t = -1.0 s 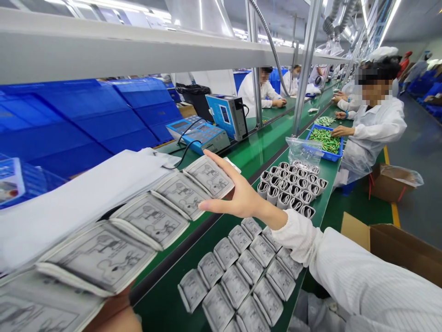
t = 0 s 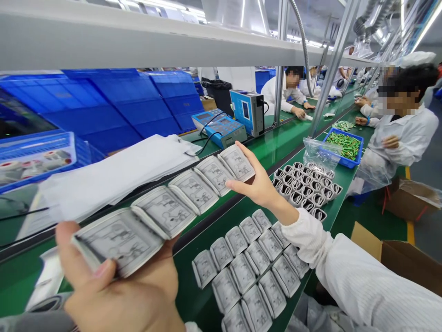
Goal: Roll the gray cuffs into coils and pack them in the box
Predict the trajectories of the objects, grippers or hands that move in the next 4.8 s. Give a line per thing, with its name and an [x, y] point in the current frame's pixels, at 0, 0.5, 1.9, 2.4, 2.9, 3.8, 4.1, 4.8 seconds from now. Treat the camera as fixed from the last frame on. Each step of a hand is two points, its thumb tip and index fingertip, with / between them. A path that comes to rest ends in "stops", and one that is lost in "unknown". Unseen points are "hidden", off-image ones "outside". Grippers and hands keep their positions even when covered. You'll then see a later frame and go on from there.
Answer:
row of five rolled gray cuffs: [193, 191] [198, 187] [198, 187] [197, 188] [200, 184] [202, 182] [212, 176] [195, 189]
left hand: [131, 242]/[74, 197] [118, 244]/[73, 213] unknown
right hand: [220, 186]/[232, 140] [223, 180]/[235, 141] [219, 181]/[230, 144] [219, 181]/[229, 144] [223, 181]/[234, 142] [230, 174]/[240, 139] [231, 175]/[240, 138] [231, 179]/[240, 137]

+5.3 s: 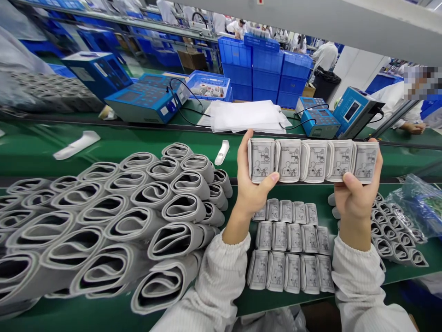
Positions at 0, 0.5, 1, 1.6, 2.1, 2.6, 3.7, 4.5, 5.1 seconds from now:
row of five rolled gray cuffs: [314, 160] [312, 160] [312, 159] [319, 158] [318, 157] [320, 156] [327, 155] [297, 175] [296, 202]
right hand: [341, 172]/[371, 140] [340, 174]/[370, 141] [341, 170]/[358, 142] [342, 171]/[354, 143] [335, 175]/[364, 141] [333, 176]/[363, 140] [363, 172]/[359, 138] [311, 182]/[325, 165] [308, 212]/[311, 204]

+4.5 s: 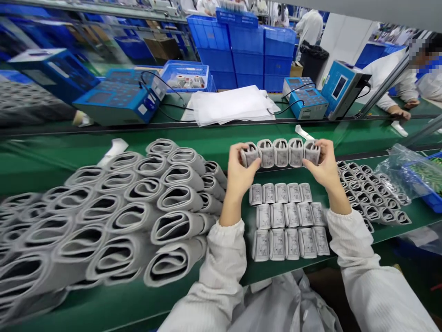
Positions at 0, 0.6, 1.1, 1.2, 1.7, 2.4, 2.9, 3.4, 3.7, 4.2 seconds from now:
row of five rolled gray cuffs: [281, 153] [283, 179] stops
row of five rolled gray cuffs: [281, 193] [282, 193] [321, 152] [313, 149] [296, 150] [294, 150] [293, 150] [292, 149] [294, 149] [296, 148]
left hand: [259, 158]/[247, 145] [258, 192]/[251, 182] [239, 156]/[236, 126] [237, 155]/[234, 122] [234, 156]/[238, 126] [239, 157]/[235, 124] [264, 162]/[230, 123] [256, 160]/[227, 123] [254, 158]/[225, 122] [256, 155]/[225, 122]
right hand: [301, 161]/[313, 144] [302, 191]/[305, 184] [345, 146]/[360, 128] [339, 145]/[354, 126] [333, 146]/[344, 128] [332, 147]/[343, 130] [335, 148]/[344, 132] [336, 149]/[342, 131] stops

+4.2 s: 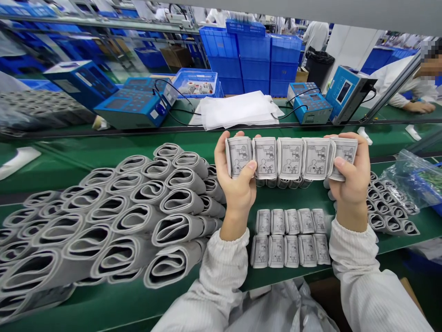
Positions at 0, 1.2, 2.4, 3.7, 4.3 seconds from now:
row of five rolled gray cuffs: [290, 158] [288, 158] [284, 193] [281, 193] [279, 195]
left hand: [255, 161]/[227, 129] [253, 162]/[227, 132] [264, 196]/[257, 188] [261, 200]/[256, 194] [257, 234]/[252, 203]
right hand: [334, 158]/[341, 139] [335, 158]/[337, 139] [308, 195]/[312, 186] [309, 197]/[312, 191] [321, 226]/[329, 204]

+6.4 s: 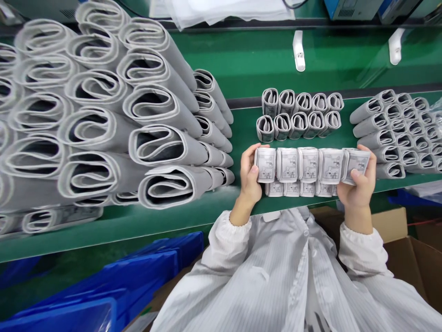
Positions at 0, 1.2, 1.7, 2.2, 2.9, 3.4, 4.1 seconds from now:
row of five rolled gray cuffs: [308, 165] [301, 163] [298, 165] [304, 164] [303, 162] [302, 163] [306, 144]
right hand: [349, 168]/[360, 149] [334, 169]/[339, 143] [343, 172]/[348, 148] [349, 168]/[357, 149] [356, 163]/[356, 148] [369, 161]/[353, 148] [338, 157]/[354, 141]

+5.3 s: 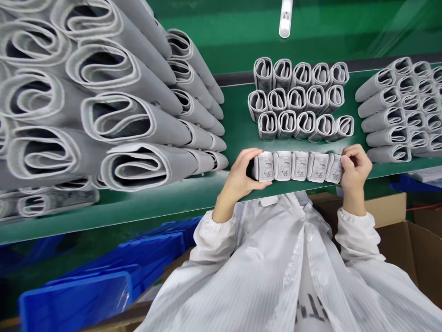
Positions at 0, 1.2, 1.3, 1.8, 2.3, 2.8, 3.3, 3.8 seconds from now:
row of five rolled gray cuffs: [300, 166] [298, 165] [299, 165] [299, 165] [300, 165] [297, 179] [289, 179] [300, 176]
left hand: [269, 181]/[262, 152] [265, 177]/[261, 150] [265, 177]/[261, 150] [265, 177]/[261, 150] [266, 177]/[259, 170] [273, 180]/[260, 170] [278, 177]/[264, 165] unknown
right hand: [341, 155]/[344, 162] [341, 154]/[343, 161] [340, 154]/[343, 161] [340, 154]/[342, 161] [335, 171]/[342, 171] [291, 184]/[293, 172] [291, 191]/[286, 168] [295, 187]/[293, 163]

